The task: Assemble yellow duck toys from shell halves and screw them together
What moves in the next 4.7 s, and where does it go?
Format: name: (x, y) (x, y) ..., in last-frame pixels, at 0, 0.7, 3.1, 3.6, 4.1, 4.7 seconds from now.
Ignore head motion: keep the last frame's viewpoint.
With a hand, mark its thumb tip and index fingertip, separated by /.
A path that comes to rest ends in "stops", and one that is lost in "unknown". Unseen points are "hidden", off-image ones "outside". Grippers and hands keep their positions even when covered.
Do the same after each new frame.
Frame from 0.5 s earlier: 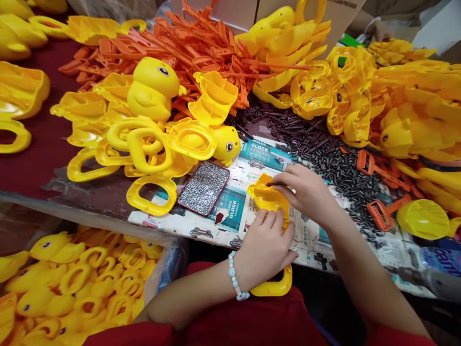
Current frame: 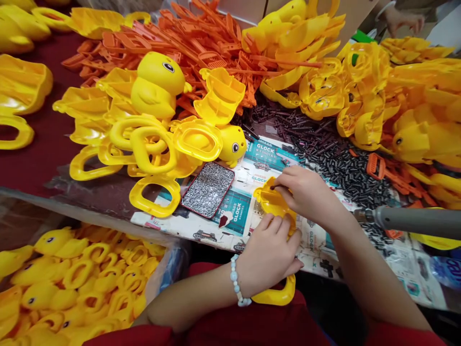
yellow duck shell half with loop handle: (279, 213) (282, 212) (287, 247) (287, 247) (276, 236) (281, 243)
orange plastic lever with grip: hidden hidden (289, 194) (320, 286) (302, 251) (297, 254)
small dark plastic pin: (274, 186) (285, 189) stops
small dark plastic pin: hidden (248, 136) hidden (299, 195) hidden hidden
right hand: (279, 187)/(276, 189) (255, 139)/(256, 138) (376, 258)/(319, 195) (389, 343)/(322, 276) (311, 267)/(302, 241) (302, 263)/(292, 236)

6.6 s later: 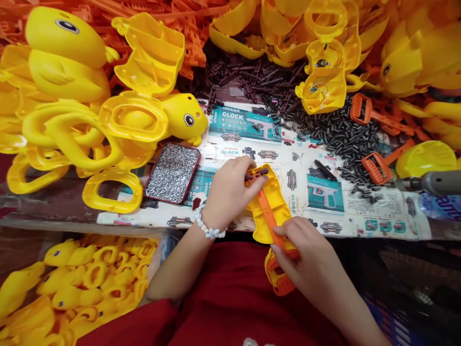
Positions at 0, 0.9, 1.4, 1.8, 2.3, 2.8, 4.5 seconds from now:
yellow duck shell half with loop handle: (268, 223) (280, 224) (277, 226) (276, 230) (275, 226) (272, 224) (294, 227)
orange plastic lever with grip: (272, 226) (283, 232) (280, 230) (284, 236) (283, 244) hidden (304, 228)
small dark plastic pin: (262, 173) (266, 173) (266, 174) (265, 177) (260, 186) (257, 184) hidden
small dark plastic pin: (250, 177) hidden hidden hidden (256, 198) (252, 196) hidden
left hand: (262, 175)/(256, 172) (265, 178)/(263, 175) (266, 177)/(262, 176) (260, 183)/(261, 177) (255, 202)/(260, 187) (251, 204)/(254, 183) (252, 223)/(251, 199)
right hand: (284, 237)/(280, 241) (291, 186)/(293, 187) (277, 201)/(271, 207) (273, 198)/(266, 200) (266, 195)/(262, 196) (268, 194)/(261, 191) (293, 197)/(293, 169)

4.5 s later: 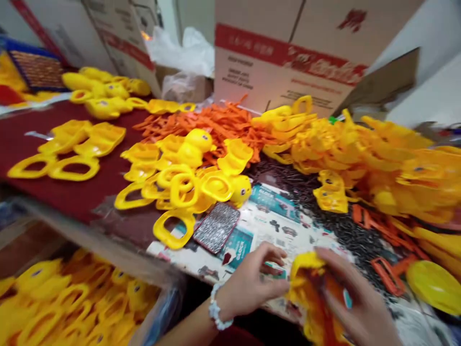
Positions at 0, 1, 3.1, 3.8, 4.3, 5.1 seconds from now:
yellow duck shell half with loop handle: (317, 308) (270, 240) (261, 281) outside outside outside
orange plastic lever with grip: (328, 308) (252, 247) hidden hidden hidden hidden
yellow duck shell half with eye and screw holes: hidden hidden (215, 323) outside outside outside
left hand: (287, 288)/(284, 266) (233, 252)/(238, 241) unknown

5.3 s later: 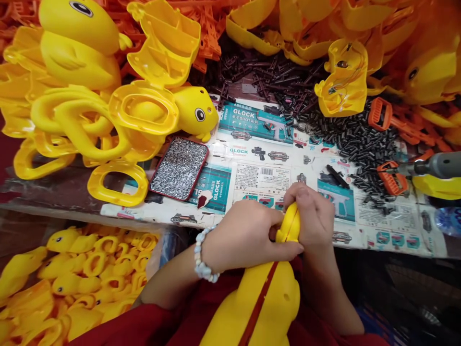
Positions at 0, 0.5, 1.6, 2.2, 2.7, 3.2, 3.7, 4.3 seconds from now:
yellow duck shell half with loop handle: (281, 303) (277, 185) (279, 193) (278, 192) (277, 191) (278, 192) (271, 194) (285, 179)
orange plastic lever with grip: hidden (338, 208) (332, 206) (330, 203) (328, 202) (329, 205) hidden hidden
yellow duck shell half with eye and screw holes: (249, 298) (286, 215) (280, 209) (279, 214) (279, 214) (277, 210) (271, 221) (284, 198)
left hand: (299, 248)/(271, 243) (226, 266)/(246, 183) (244, 217)/(240, 186) (252, 237)/(254, 184) (251, 232)/(253, 187) (256, 236)/(252, 178) (270, 262)/(246, 174) (235, 191)/(239, 169)
right hand: (304, 188)/(291, 207) (354, 166)/(334, 187) (252, 237)/(270, 187) (258, 239)/(271, 192) (257, 236)/(271, 193) (255, 232)/(270, 191) (286, 204)/(279, 189) (342, 229)/(319, 220)

